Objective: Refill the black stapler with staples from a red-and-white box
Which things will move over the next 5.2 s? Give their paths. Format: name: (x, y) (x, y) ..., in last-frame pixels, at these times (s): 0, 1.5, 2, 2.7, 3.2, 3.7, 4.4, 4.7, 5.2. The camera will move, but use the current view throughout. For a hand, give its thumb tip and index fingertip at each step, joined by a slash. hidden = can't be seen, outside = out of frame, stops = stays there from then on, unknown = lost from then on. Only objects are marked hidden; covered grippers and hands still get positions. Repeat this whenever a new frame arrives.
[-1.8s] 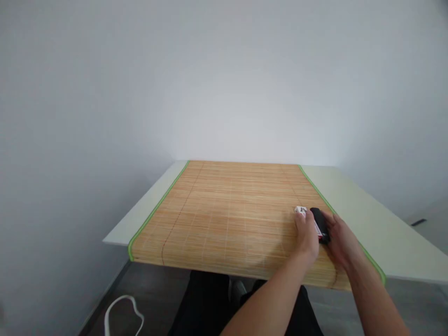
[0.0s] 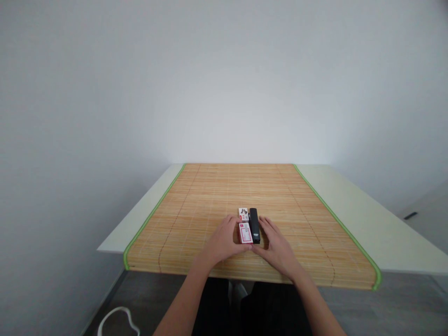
black stapler: (255, 225) (254, 225) (256, 224) (251, 219) (245, 215) (248, 216) (256, 217) stops
white staple box with stapler picture: (244, 214) (233, 202) (219, 201) stops
left hand: (251, 249)/(248, 223) (234, 208)/(236, 199) (218, 209)/(222, 198) (231, 220)/(233, 213) (236, 221)/(235, 215) (237, 221)/(235, 216) (236, 221)/(234, 215) (233, 228)/(235, 217) (243, 242)/(245, 232)
right hand: (253, 246)/(258, 219) (253, 241)/(256, 219) (259, 237)/(255, 222) (260, 228)/(255, 219) (244, 220)/(242, 211) (251, 206)/(250, 200) (285, 215)/(282, 210) (291, 227)/(288, 223) (270, 250)/(259, 239)

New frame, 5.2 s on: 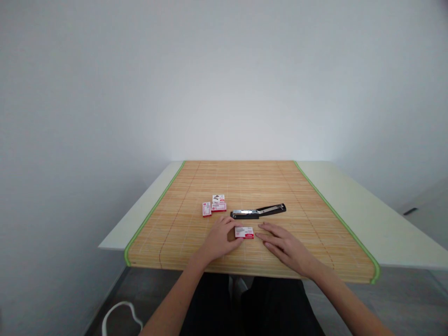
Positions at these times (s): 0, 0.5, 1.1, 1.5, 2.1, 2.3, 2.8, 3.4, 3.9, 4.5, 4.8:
silver strip of staples: hidden hidden hidden (238, 212) (238, 212) (238, 212) (238, 212) (240, 209) (240, 227) (236, 233) (236, 232)
left hand: (242, 239)/(244, 229) (247, 244)/(248, 231) (248, 241)/(246, 227) (227, 216)/(230, 215) (229, 216)/(232, 219) (230, 216)/(232, 221) (229, 216)/(233, 218) (230, 217)/(233, 216) (234, 243)/(232, 228) stops
right hand: (270, 247)/(259, 236) (268, 252)/(255, 243) (266, 227)/(259, 226) (245, 209)/(248, 219) (243, 209)/(244, 216) (242, 209)/(245, 218) (243, 208)/(241, 212) (245, 207)/(244, 210) (242, 223)/(243, 227) (238, 229)/(239, 233) (238, 228)/(239, 231)

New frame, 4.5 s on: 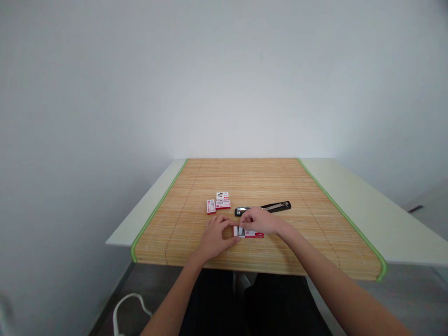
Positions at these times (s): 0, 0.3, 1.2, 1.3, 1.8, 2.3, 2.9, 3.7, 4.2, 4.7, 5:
left hand: (239, 239)/(238, 226) (240, 238)/(238, 226) (240, 239)/(237, 226) (240, 238)/(237, 226) (240, 238)/(237, 226) (236, 238)/(235, 225) (240, 238)/(239, 226) (242, 239)/(242, 225) (242, 239)/(241, 226) (237, 217)/(235, 209) (239, 216)/(237, 209)
right hand: (242, 226)/(243, 230) (243, 224)/(243, 228) (245, 233)/(242, 233) (245, 233)/(243, 233) (248, 234)/(243, 227) (268, 238)/(263, 224) (262, 238)/(259, 228) (260, 238)/(256, 228) (260, 237)/(256, 227) (293, 210)/(297, 198) (289, 205)/(285, 196)

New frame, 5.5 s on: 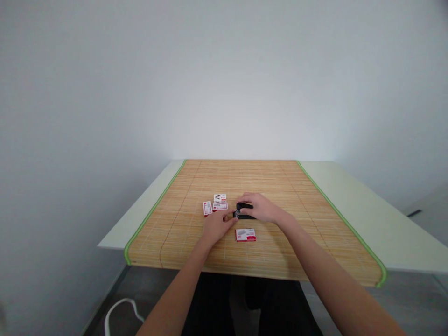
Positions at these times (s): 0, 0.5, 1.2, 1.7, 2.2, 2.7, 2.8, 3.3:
red-and-white staple box with sliding tray: (246, 235) (246, 235) (246, 235) (246, 235) (236, 228) (188, 203) (190, 202) (186, 204)
red-and-white staple box: (220, 207) (220, 207) (209, 201) (185, 196) stops
white staple box with stapler picture: (220, 198) (220, 198) (204, 194) (178, 191) stops
left hand: (236, 219)/(235, 212) (237, 219)/(235, 211) (212, 205)/(212, 193) (192, 196)/(186, 185) (233, 232)/(239, 227) (192, 203)/(188, 201) (198, 204)/(195, 202) (253, 215)/(242, 199)
right hand: (242, 211)/(236, 206) (254, 218)/(250, 208) (259, 217)/(257, 210) (259, 217)/(257, 209) (259, 217)/(257, 210) (259, 216)/(257, 210) (259, 217)/(257, 211) (257, 224)/(250, 219)

